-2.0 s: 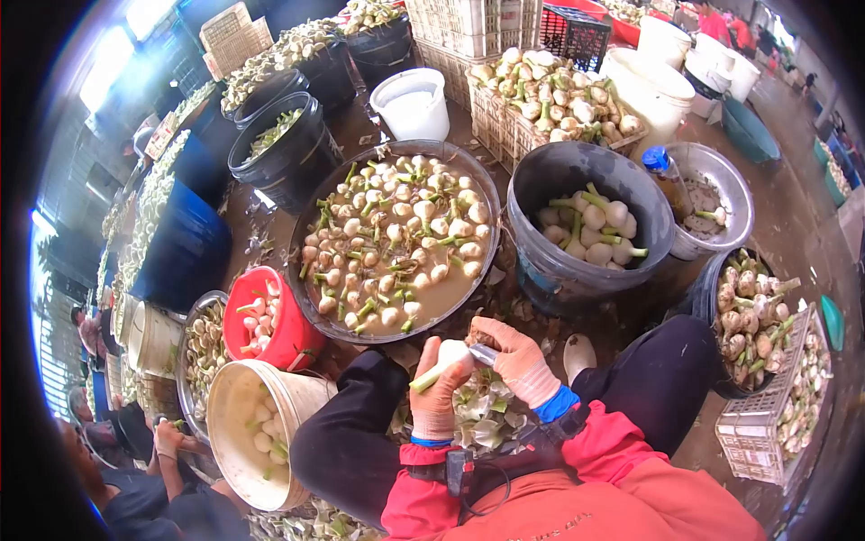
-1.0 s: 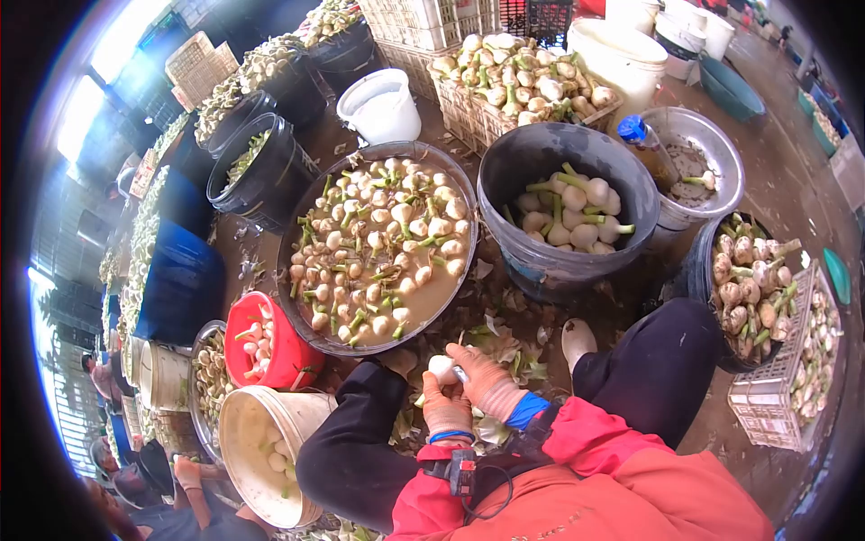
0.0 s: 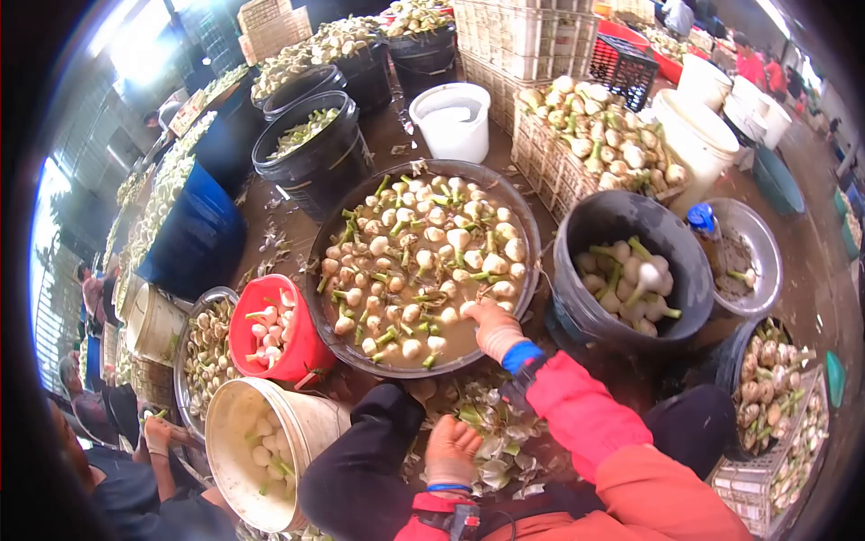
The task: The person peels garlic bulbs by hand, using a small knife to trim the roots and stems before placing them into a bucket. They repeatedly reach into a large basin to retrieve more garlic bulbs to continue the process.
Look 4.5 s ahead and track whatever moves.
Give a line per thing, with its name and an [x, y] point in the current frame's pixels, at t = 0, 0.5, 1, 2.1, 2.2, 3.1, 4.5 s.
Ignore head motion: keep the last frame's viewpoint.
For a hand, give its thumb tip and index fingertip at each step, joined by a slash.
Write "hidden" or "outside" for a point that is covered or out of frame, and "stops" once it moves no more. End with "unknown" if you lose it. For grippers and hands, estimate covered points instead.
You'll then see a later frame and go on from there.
garlic bulb with green stem: [469, 310] [459, 343] [506, 433] [503, 443] [507, 443] [483, 428] [469, 445]
left hand: [445, 419]/[451, 415] [457, 400]/[462, 392] [521, 446]/[500, 416] [494, 452]/[496, 421] [494, 449]/[501, 422] [451, 421]/[475, 412] [445, 433]/[462, 420]
right hand: [482, 327]/[473, 314] [458, 357]/[456, 333] [522, 419]/[520, 391] [518, 436]/[506, 409] [518, 432]/[507, 410] [513, 425]/[507, 404] [522, 424]/[513, 398]

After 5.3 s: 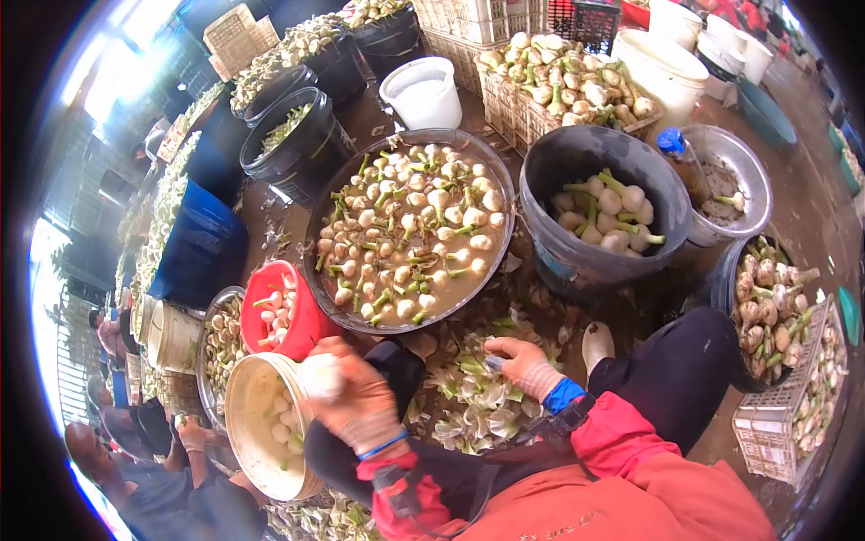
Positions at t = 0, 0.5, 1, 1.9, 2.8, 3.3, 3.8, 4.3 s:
small knife: [495, 362] [477, 343] [457, 321] [499, 355] [505, 346] [507, 342] [504, 347] [502, 352]
garlic bulb with green stem: hidden [479, 243] [454, 335] [482, 368] [449, 368] [455, 375] [467, 381] [415, 380]
left hand: [306, 394]/[324, 354] [451, 341]/[462, 335] [470, 349]/[436, 325] [476, 374]/[468, 344] [483, 372]/[426, 355] [429, 369]/[457, 360] [447, 370]/[471, 360] [382, 377]/[396, 359]
right hand: [489, 359]/[485, 345] [467, 274]/[465, 265] [449, 324]/[447, 312] [490, 359]/[481, 346] [480, 375]/[468, 357] [510, 341]/[505, 327] [525, 344]/[518, 325] [502, 359]/[496, 347]

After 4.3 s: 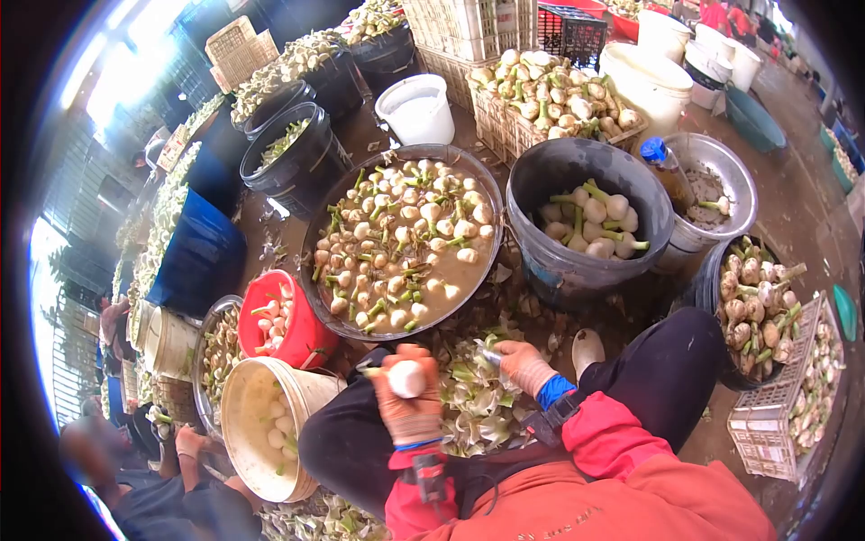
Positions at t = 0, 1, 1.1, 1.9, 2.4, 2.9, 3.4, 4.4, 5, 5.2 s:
small knife: [491, 356] [424, 295] [426, 315] [481, 365] [479, 363] [478, 359] [481, 357] [487, 360] [476, 349] [437, 318]
garlic bulb with green stem: hidden [430, 306] [436, 331] [468, 374] [462, 370] [461, 367] [459, 364] [446, 375] hidden hidden
left hand: [374, 375]/[388, 358] [442, 355]/[433, 350] [442, 354]/[421, 344] [477, 382]/[459, 358] [449, 370]/[455, 353] [444, 361]/[463, 349] [443, 359]/[456, 358] [422, 367]/[439, 357] [293, 353]/[316, 334] [427, 373]/[443, 374]
right hand: [491, 363]/[486, 352] [424, 297]/[423, 282] [425, 314]/[424, 298] [475, 364]/[469, 337] [473, 361]/[468, 336] [473, 359]/[469, 338] [476, 361]/[468, 342] [495, 366]/[481, 347] [477, 352]/[470, 340] [437, 316]/[427, 304]

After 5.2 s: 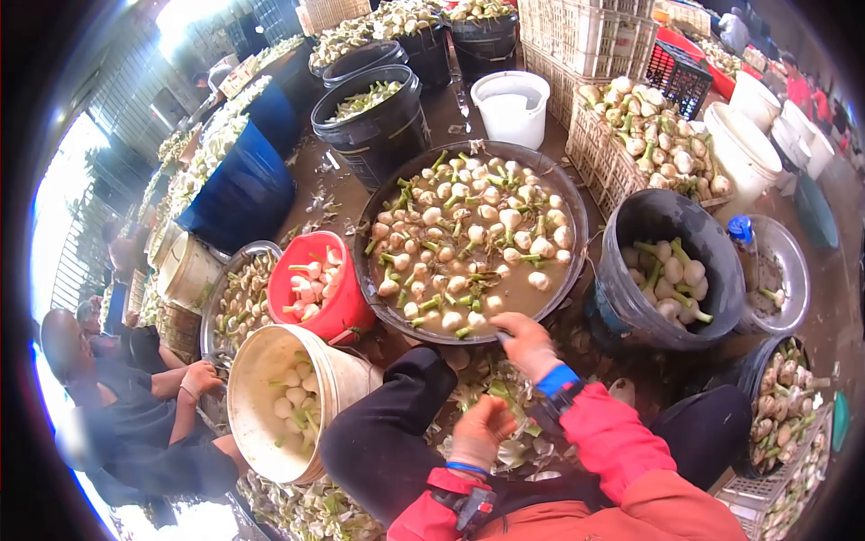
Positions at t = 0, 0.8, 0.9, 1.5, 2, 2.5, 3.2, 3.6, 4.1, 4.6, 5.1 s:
small knife: [503, 338] [511, 358] [521, 375] [548, 396] [543, 399] [547, 394] [548, 394] [540, 396] [534, 400] [529, 405] [539, 397]
garlic bulb with green stem: [476, 321] [495, 362] [503, 379] [520, 396] [511, 398] [519, 393] [516, 392] [501, 389] [507, 407] [507, 414] [495, 407]
left hand: [482, 396]/[496, 398] [503, 385]/[473, 364] [517, 395]/[487, 364] [522, 411]/[523, 389] [488, 392]/[528, 399] [526, 407]/[509, 378] [518, 407]/[517, 376] [489, 387]/[515, 384] [503, 395]/[507, 391] [512, 401]/[510, 383] [495, 393]/[497, 391]
right hand: [504, 336]/[496, 321] [499, 358]/[499, 344] [514, 376]/[512, 357] [548, 394]/[544, 367] [543, 401]/[540, 367] [541, 394]/[540, 373] [545, 398]/[539, 380] [539, 405]/[532, 383] [537, 399]/[533, 386] [534, 404]/[527, 381] [539, 397]/[540, 370]

